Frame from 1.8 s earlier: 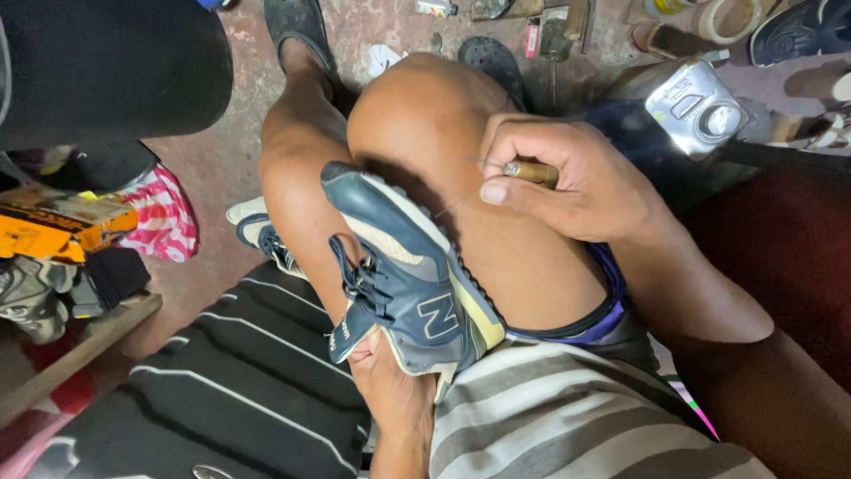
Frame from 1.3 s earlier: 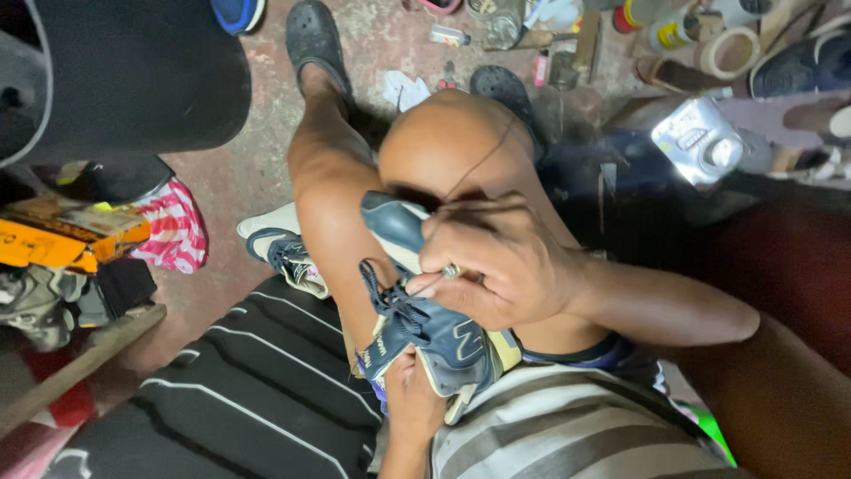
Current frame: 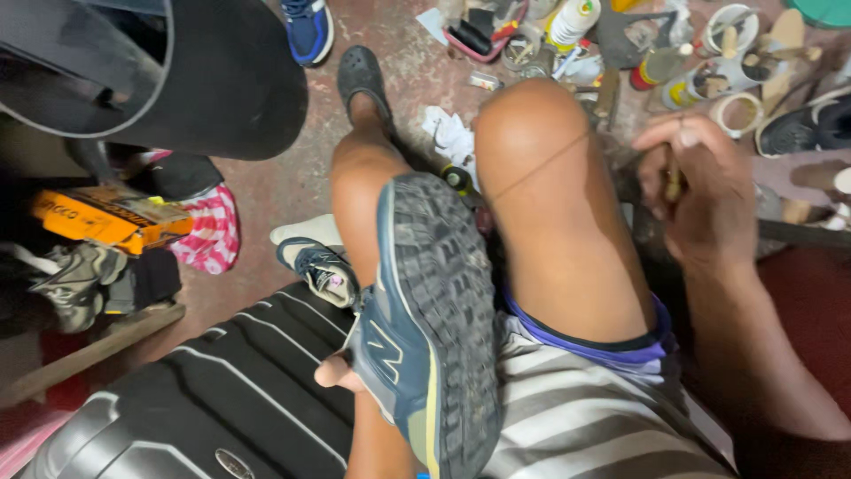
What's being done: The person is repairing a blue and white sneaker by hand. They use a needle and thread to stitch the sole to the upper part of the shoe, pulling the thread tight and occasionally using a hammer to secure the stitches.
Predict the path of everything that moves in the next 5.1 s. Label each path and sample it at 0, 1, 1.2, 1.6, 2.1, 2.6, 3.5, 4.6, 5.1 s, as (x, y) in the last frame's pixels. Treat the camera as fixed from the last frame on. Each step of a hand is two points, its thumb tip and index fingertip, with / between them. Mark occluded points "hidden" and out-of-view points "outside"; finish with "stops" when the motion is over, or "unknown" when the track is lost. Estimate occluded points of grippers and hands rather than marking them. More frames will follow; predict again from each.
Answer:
blue and white sneaker: (425, 326) (433, 341) (454, 331) (456, 312) (445, 305) (452, 296) (432, 289) (519, 252) (482, 263)
wooden-handled stitching awl: (673, 176) (501, 283) (529, 262) (513, 236) (491, 232) (479, 223) (490, 240) hidden (606, 237)
black stitching thread: (543, 165) (538, 176) (538, 176) (538, 176) (538, 176) (538, 176) (538, 176) (370, 290) (555, 158)
left hand: (366, 323)/(421, 271) (370, 402)/(418, 321) (423, 421)/(444, 339) (474, 408)/(459, 316) (481, 373)/(463, 321) (484, 365)/(467, 328) (460, 376)/(450, 313) (374, 375)/(365, 370) (463, 307)/(471, 294)
right hand: (680, 130)/(637, 144) (543, 307)/(504, 275) (561, 272)/(528, 253) (541, 240)/(514, 229) (525, 236)/(489, 224) (519, 240)/(480, 214) (509, 246)/(496, 238) (587, 211)/(600, 217) (594, 241)/(582, 235)

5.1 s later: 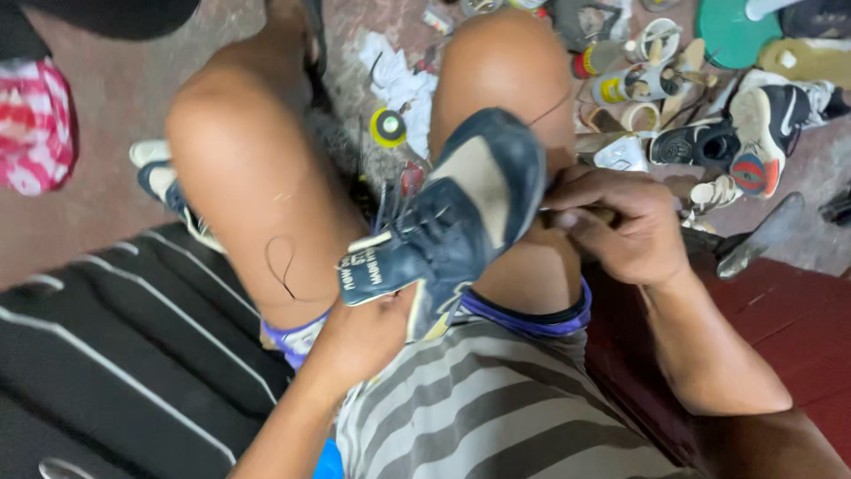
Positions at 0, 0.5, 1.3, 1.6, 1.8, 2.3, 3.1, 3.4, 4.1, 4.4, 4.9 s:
blue and white sneaker: (449, 224) (434, 248) (431, 273) (435, 274) (433, 271) (434, 260) (413, 259) (412, 261) (409, 260) (521, 215) (480, 173)
wooden-handled stitching awl: (578, 213) (552, 200) (559, 209) (564, 207) (559, 213) hidden hidden hidden hidden hidden hidden
black stitching thread: (548, 109) (548, 109) (548, 109) (548, 109) (548, 109) (548, 109) (548, 109) (557, 115) (550, 178) (556, 187) hidden
left hand: (423, 272)/(430, 257) (459, 265)/(460, 235) (457, 302)/(465, 266) (457, 305)/(457, 268) (458, 304)/(464, 265) (465, 298)/(473, 264) (420, 295)/(425, 266) (410, 286)/(416, 261) (364, 324)/(369, 303) (486, 254)/(480, 236) (567, 233)/(598, 201)
right hand: (565, 215)/(555, 208) (580, 215)/(558, 204) (606, 224)/(578, 215) (596, 220)/(572, 209) (615, 222)/(585, 213) (579, 219)/(581, 211) (545, 226)/(552, 190) (534, 221)/(580, 175) (582, 158)/(642, 154) (577, 196)/(633, 187) (586, 249)/(564, 211)

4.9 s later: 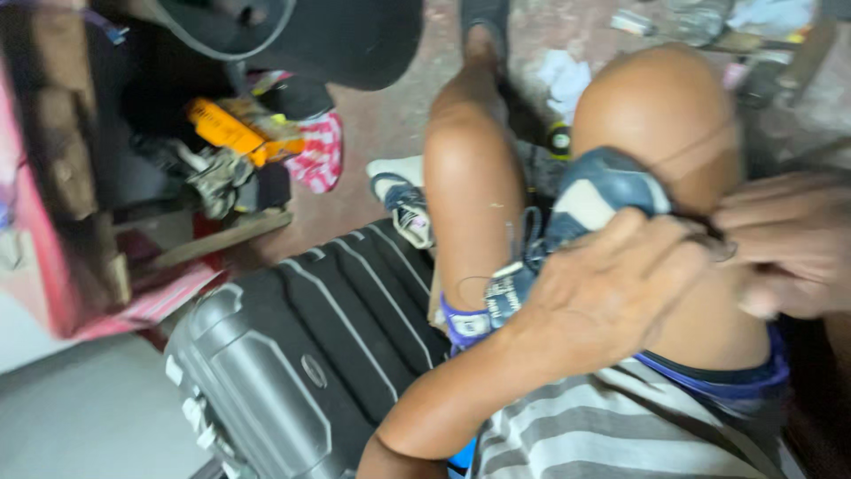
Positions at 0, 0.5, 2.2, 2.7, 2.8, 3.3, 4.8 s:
blue and white sneaker: (578, 220) (585, 227) (647, 262) (597, 269) (597, 269) (542, 280) (560, 289)
wooden-handled stitching awl: hidden (718, 261) hidden (774, 279) (828, 264) (709, 231) (687, 220)
black stitching thread: hidden hidden (705, 208) (703, 247) (703, 257) (450, 318) hidden
left hand: (665, 290)/(702, 263) (613, 303)/(618, 293) (670, 285)/(668, 179) (568, 285)/(567, 228) (488, 283)/(460, 225) (464, 331)/(464, 337) (451, 352)/(439, 382)
right hand: (725, 310)/(715, 260) (652, 269)/(652, 234) outside (752, 274)/(731, 208) (800, 274)/(769, 189) (643, 248)/(653, 186) (620, 239)/(633, 182)

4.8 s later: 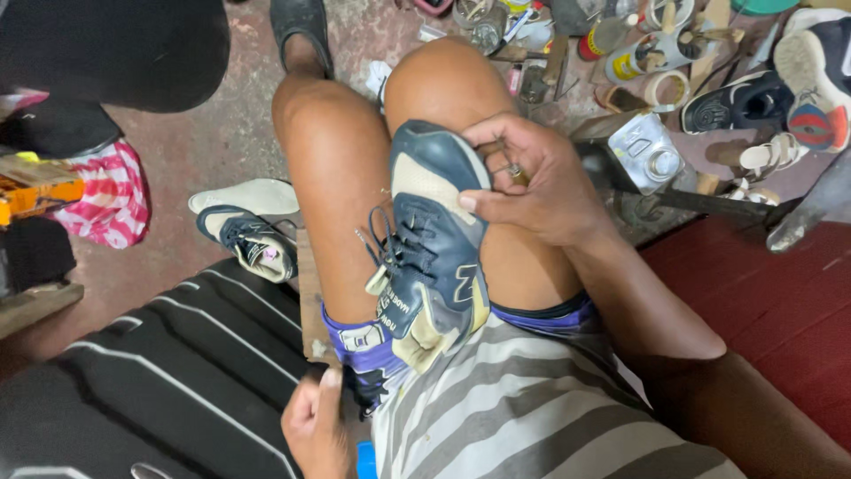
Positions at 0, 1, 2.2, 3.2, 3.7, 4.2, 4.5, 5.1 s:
blue and white sneaker: (432, 246) (447, 227) (411, 259) (430, 160) (464, 190) (422, 242) (398, 250) (406, 244)
wooden-handled stitching awl: (515, 170) (529, 176) (587, 136) (538, 123) (571, 174) (461, 260) (402, 306) (409, 291)
black stitching thread: hidden hidden (495, 194) (499, 111) (511, 154) stops
left hand: (335, 372)/(329, 410) (432, 304)/(429, 300) (411, 314)/(412, 300) (312, 301)/(287, 281) (492, 258)/(384, 119) (422, 312)/(330, 152) (421, 338)/(329, 166) (441, 327)/(339, 168)
right hand: (469, 199)/(467, 145) (478, 208)/(477, 142) (549, 150)/(556, 151) (511, 135)/(518, 157) (582, 171)/(547, 206) (537, 210)/(520, 188) (457, 309)/(420, 285) (479, 312)/(433, 280)

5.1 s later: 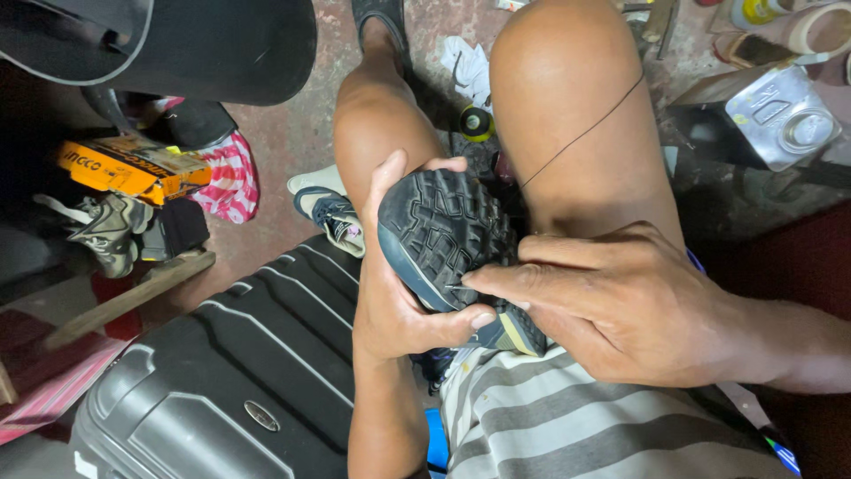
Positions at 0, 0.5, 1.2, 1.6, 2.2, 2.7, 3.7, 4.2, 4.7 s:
blue and white sneaker: (449, 246) (457, 244) (441, 268) (439, 271) (466, 250) (480, 183) (516, 84) (496, 91) (438, 161)
wooden-handled stitching awl: (460, 286) (469, 288) (448, 328) (448, 331) (795, 42) hidden hidden hidden hidden
left hand: (491, 324)/(397, 164) (478, 320)/(412, 166) (449, 353)/(404, 182) (440, 353)/(402, 181) (447, 318)/(383, 170) (438, 211)/(414, 84) (485, 149)/(476, 29) (467, 168)/(473, 16) (392, 212)/(405, 57)
right hand: (533, 311)/(484, 277) (550, 304)/(486, 278) (523, 341)/(458, 319) (518, 336)/(458, 314) (806, 2)/outside (626, 81)/(627, 64) unknown

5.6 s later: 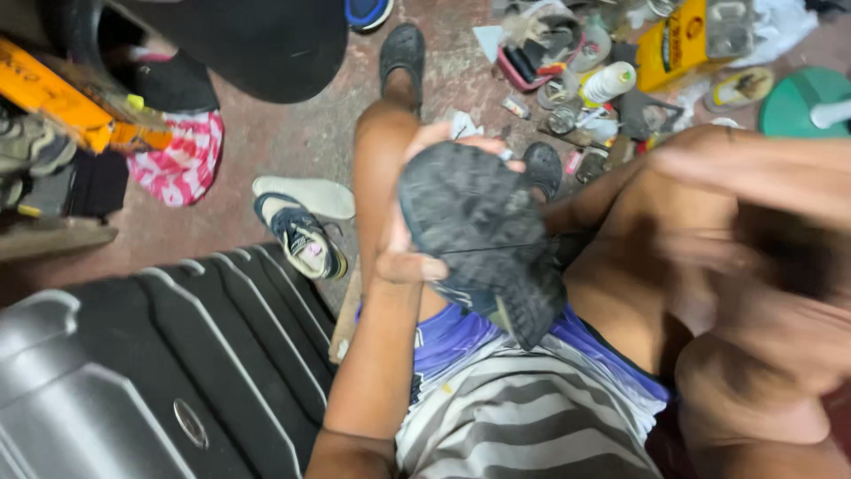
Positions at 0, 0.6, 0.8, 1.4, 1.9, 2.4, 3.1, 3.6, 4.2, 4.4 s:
blue and white sneaker: (481, 237) (424, 220) (430, 219) (454, 232) (436, 215) (456, 214) (479, 232) (478, 254) (478, 235) (475, 234)
long curved knife: (778, 253) (559, 260) (566, 262) (676, 224) (589, 278) (634, 276) (678, 307) (672, 301) (632, 315) (620, 313)
left hand: (434, 271)/(444, 127) (385, 261)/(359, 125) (397, 264)/(372, 130) (410, 271)/(402, 131) (416, 268)/(402, 123) (435, 279)/(431, 133) (456, 297)/(445, 154) (488, 312)/(424, 188) (465, 290)/(405, 155) (460, 293)/(404, 160)
right hand: (641, 301)/(698, 183) (543, 303)/(522, 284) (559, 314)/(524, 290) (733, 304)/(705, 234) (560, 291)/(521, 255) (738, 269)/(639, 293) (811, 288)/(695, 319) (773, 284)/(708, 312) (709, 323)/(633, 337) (679, 300)/(608, 326)

